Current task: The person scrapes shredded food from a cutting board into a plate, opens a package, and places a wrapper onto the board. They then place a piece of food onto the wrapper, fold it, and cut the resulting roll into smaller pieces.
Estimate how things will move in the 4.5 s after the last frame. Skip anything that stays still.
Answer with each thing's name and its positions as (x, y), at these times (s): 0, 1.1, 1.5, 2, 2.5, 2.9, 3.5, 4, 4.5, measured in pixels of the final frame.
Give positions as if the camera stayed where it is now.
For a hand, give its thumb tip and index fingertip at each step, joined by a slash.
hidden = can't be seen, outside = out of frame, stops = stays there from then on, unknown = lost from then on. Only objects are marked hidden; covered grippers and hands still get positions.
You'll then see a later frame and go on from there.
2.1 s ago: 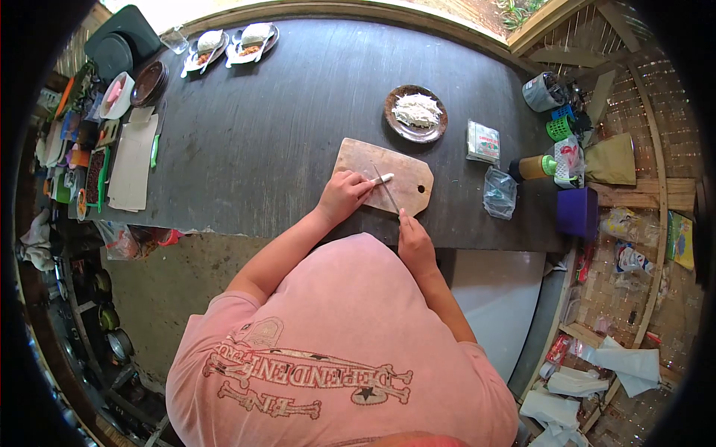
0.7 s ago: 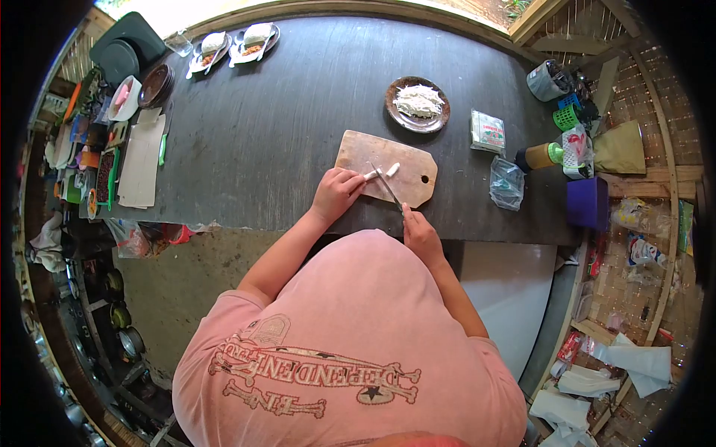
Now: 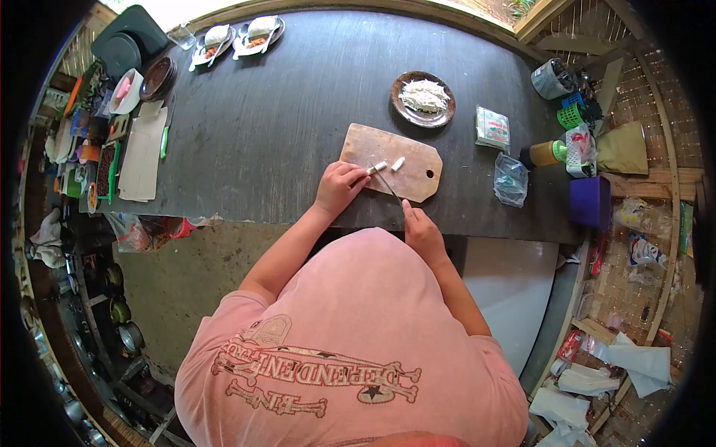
green-handled knife: (395, 196) (435, 219) (442, 213) (453, 193) (458, 196) (439, 198) (430, 197) (429, 195) (424, 191)
white wrapper roll: (398, 164) (398, 164) (400, 162) (394, 165) (402, 177) stops
short white roll piece: (370, 171) (365, 158) stops
left hand: (367, 177)/(364, 173) (367, 166)/(363, 162) (404, 166)/(405, 155) (400, 166)/(396, 161) (402, 183)/(403, 181) (407, 190)/(408, 184) (405, 197)/(405, 185) stops
right hand: (405, 219)/(404, 198) (434, 229)/(439, 209) (444, 224)/(445, 203) (462, 212)/(460, 194) (468, 217)/(465, 199) (451, 216)/(448, 196) (446, 216)/(441, 197) (445, 216)/(440, 197) (441, 210)/(436, 192)

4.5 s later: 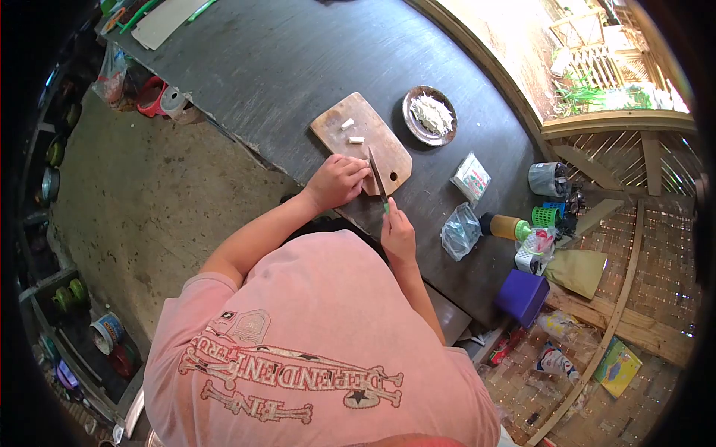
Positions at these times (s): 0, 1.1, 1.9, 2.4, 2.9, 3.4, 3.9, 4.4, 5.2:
green-handled knife: (380, 188) (382, 192) (387, 196) (384, 197) (377, 193) (389, 198) (384, 197) (383, 195) (390, 199)

